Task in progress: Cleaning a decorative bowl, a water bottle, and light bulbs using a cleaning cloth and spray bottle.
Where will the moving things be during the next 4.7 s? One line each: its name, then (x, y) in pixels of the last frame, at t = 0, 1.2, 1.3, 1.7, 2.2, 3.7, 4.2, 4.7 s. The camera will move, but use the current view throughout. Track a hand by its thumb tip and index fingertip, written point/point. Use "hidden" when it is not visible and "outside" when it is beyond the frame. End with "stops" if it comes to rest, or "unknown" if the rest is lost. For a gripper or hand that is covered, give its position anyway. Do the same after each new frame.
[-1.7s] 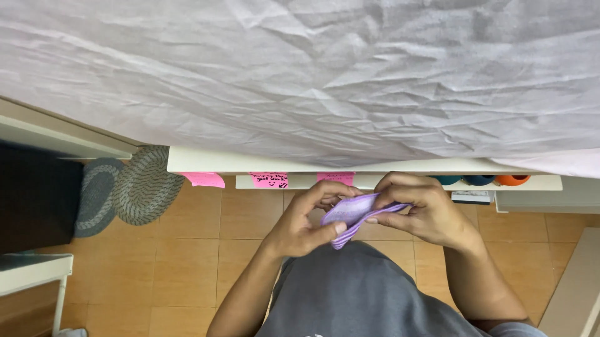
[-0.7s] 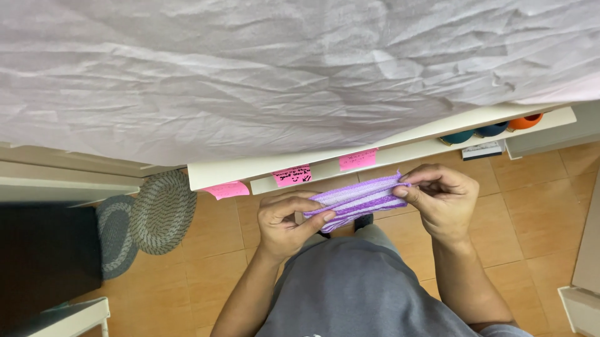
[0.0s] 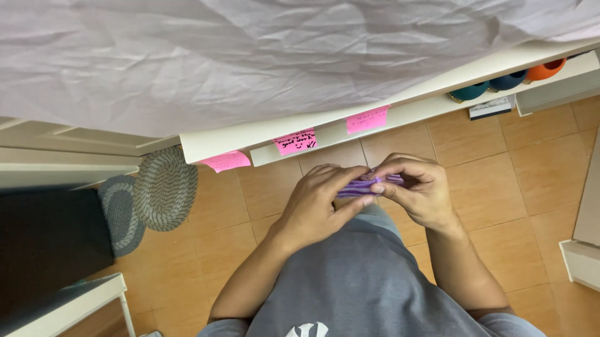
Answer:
purple striped cleaning cloth: (364, 187) (357, 237) (362, 236) (405, 245) (475, 302) outside outside outside
left hand: (370, 200)/(365, 172) (291, 219)/(290, 213) (293, 221)/(292, 215) (340, 211)/(339, 207) (417, 242)/(415, 239) outside outside outside
right hand: (374, 191)/(375, 181) (422, 232)/(421, 224) (430, 230)/(429, 223) (485, 249)/(488, 242) (555, 336)/(555, 336) outside outside outside

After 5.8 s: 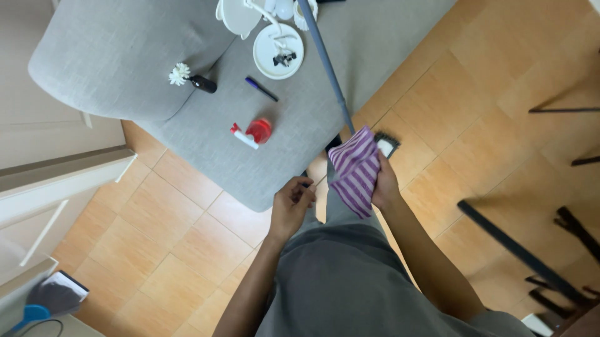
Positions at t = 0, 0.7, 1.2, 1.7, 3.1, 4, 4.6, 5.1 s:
purple striped cleaning cloth: (354, 171) (318, 121) (303, 109) (294, 66) (310, 88) (291, 78) (334, 203) (315, 254)
white light bulb: (270, 5) (270, 5) (270, 5) (268, 22) (287, 141) (295, 160) (273, 217) (271, 301)
white light bulb: (285, 8) (285, 8) (285, 8) hidden (291, 47) (285, 42) (300, 181) (281, 255)
left hand: (312, 188)/(313, 184) (242, 54)/(209, 48) (242, 57)/(211, 45) (284, 121)/(273, 116) (314, 153)/(309, 145) (316, 165)/(320, 160) (287, 189)/(305, 187) (279, 256)/(301, 256)
right hand: (385, 149)/(363, 146) (307, 101)/(318, 92) (299, 86)/(308, 78) (270, 38)/(282, 8) (302, 56)/(299, 37) (284, 60)/(284, 27) (319, 175)/(303, 171) (291, 242)/(281, 240)

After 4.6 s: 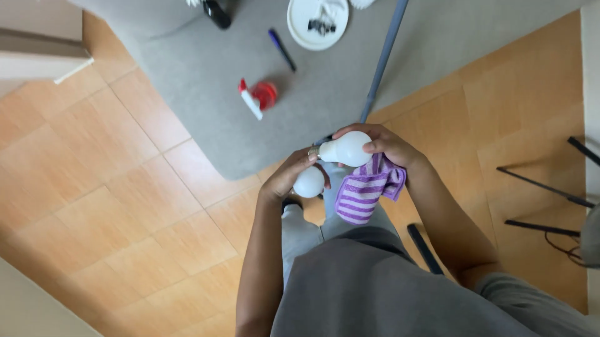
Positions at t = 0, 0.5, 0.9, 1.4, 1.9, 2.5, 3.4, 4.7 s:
purple striped cleaning cloth: (367, 187) (324, 238) (299, 258) (218, 272) (112, 297) (41, 328) (4, 305) outside
white light bulb: (308, 182) outside outside outside outside outside outside outside
white light bulb: (347, 149) (284, 235) (262, 278) (184, 311) outside outside (15, 307) outside
left hand: (316, 153)/(330, 159) (275, 229)/(296, 235) (278, 273)/(294, 258) (201, 300)/(216, 284) outside/(128, 326) outside (14, 317)/(19, 304) outside
right hand: (366, 149)/(337, 138) (303, 218)/(281, 211) (284, 260)/(263, 258) (213, 288)/(193, 292) (80, 298)/(75, 290) (7, 329)/(7, 310) outside outside

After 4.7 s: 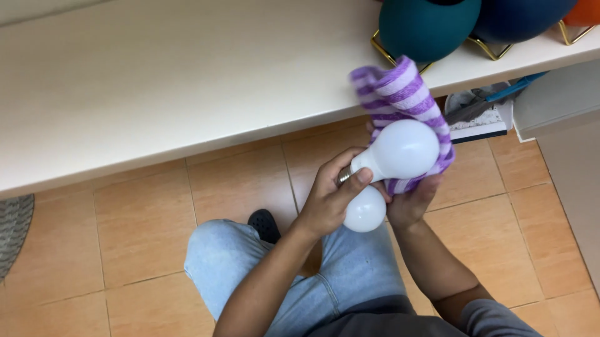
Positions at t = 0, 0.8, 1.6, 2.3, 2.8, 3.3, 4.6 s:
purple striped cleaning cloth: (403, 103) (380, 159) (369, 160) (339, 171) (347, 177) (361, 178) (364, 187)
white light bulb: (364, 209) (336, 207) hidden hidden hidden hidden hidden
white light bulb: (398, 153) (361, 165) (346, 168) hidden hidden hidden hidden
left hand: (367, 171)/(383, 161) (345, 169)/(363, 165) (361, 180)/(349, 162) (356, 162)/(357, 147) (363, 185)/(362, 175) (374, 203)/(376, 185) (365, 172)/(374, 183)
right hand: (435, 181)/(395, 136) (385, 140)/(373, 105) (361, 164)/(366, 134) (333, 172)/(339, 143) (334, 193)/(346, 150) (348, 197)/(364, 155) (354, 186)/(378, 167)

